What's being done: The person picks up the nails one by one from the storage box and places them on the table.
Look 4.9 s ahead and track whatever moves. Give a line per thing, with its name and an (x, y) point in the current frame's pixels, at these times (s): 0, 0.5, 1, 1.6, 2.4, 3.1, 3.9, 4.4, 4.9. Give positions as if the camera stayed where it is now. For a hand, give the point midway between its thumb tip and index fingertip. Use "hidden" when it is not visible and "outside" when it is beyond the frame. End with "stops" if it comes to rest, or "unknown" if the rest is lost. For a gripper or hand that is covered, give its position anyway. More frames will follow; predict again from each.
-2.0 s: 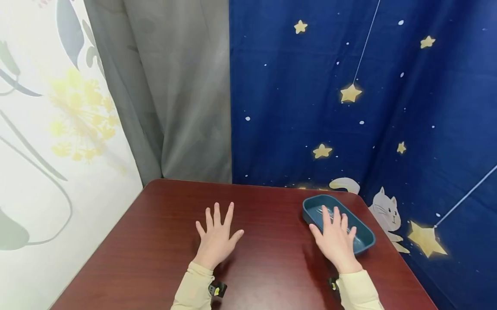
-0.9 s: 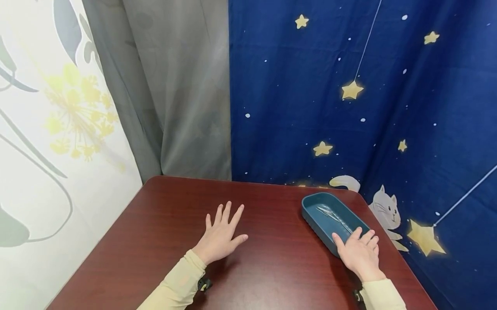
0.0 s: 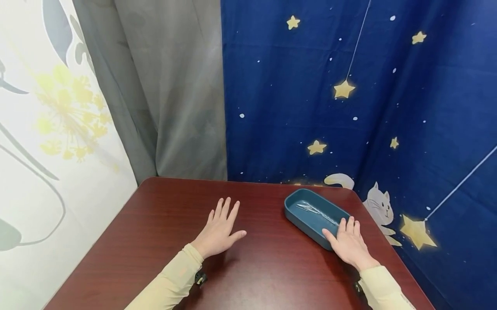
teal storage box: (319, 219) (312, 217) (301, 215) (282, 215) (266, 216) (259, 216) stops
left hand: (238, 217) (242, 212) (246, 208) (246, 208) (243, 212) (240, 214) (240, 212) (236, 209) (232, 215)
right hand: (331, 226) (325, 223) (315, 220) (298, 218) (281, 216) (273, 215) stops

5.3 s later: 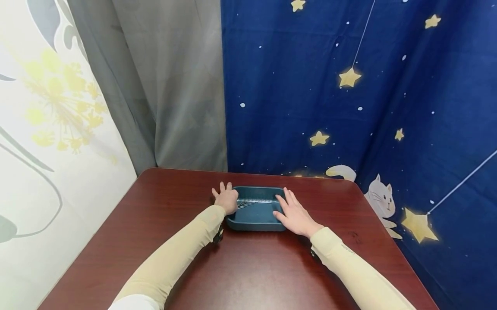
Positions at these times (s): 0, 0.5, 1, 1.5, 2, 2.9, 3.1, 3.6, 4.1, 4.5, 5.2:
thin metal nail: hidden hidden (239, 197) (232, 190) (218, 191) (197, 197) (197, 200) (195, 203) (195, 202) hidden hidden
left hand: (230, 207) (231, 204) (226, 202) (220, 196) (206, 197) (187, 204) (186, 206) (185, 209) (185, 207) (204, 192) (235, 199)

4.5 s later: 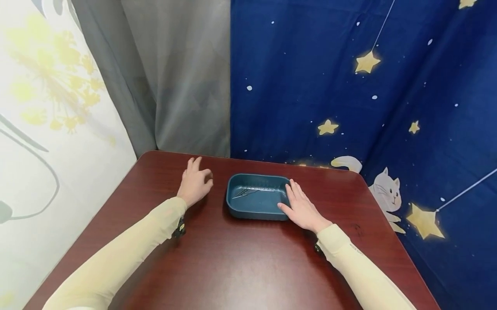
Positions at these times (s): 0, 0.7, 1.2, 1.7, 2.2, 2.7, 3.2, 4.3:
left hand: (206, 180) (237, 188) (239, 190) (235, 192) (234, 190) (233, 190) (234, 191) (215, 180)

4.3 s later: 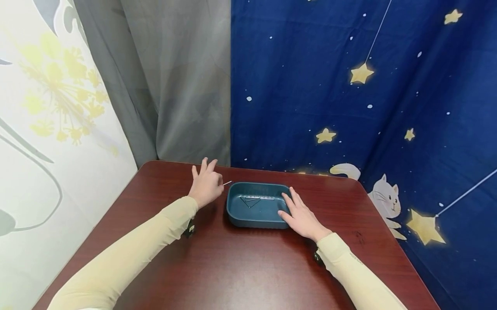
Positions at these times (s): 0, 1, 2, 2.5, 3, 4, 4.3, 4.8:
thin metal nail: (227, 183) (200, 198) (200, 200) hidden hidden (200, 201) stops
left hand: (216, 187) (192, 201) (192, 202) (220, 194) (243, 213) (241, 216) (243, 216) (246, 214)

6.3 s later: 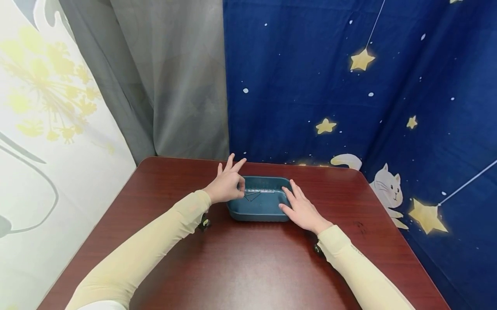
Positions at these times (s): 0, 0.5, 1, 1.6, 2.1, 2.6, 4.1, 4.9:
thin metal nail: (242, 190) (229, 189) (209, 189) hidden hidden hidden hidden (204, 196)
left hand: (237, 194) (222, 193) (204, 195) (201, 197) (201, 198) (202, 196) (236, 190) (236, 195)

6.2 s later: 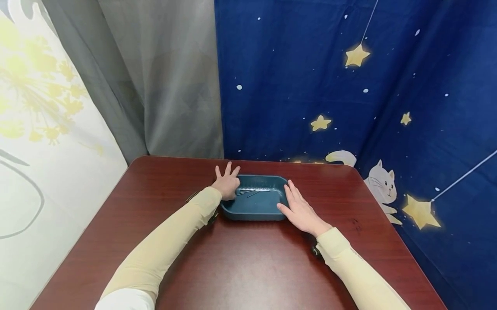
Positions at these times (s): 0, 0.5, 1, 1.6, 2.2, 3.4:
thin metal nail: hidden hidden (250, 189) (247, 182) (229, 172) (200, 195)
left hand: (230, 196) (237, 199) (239, 198) (235, 189) (217, 178) (191, 202)

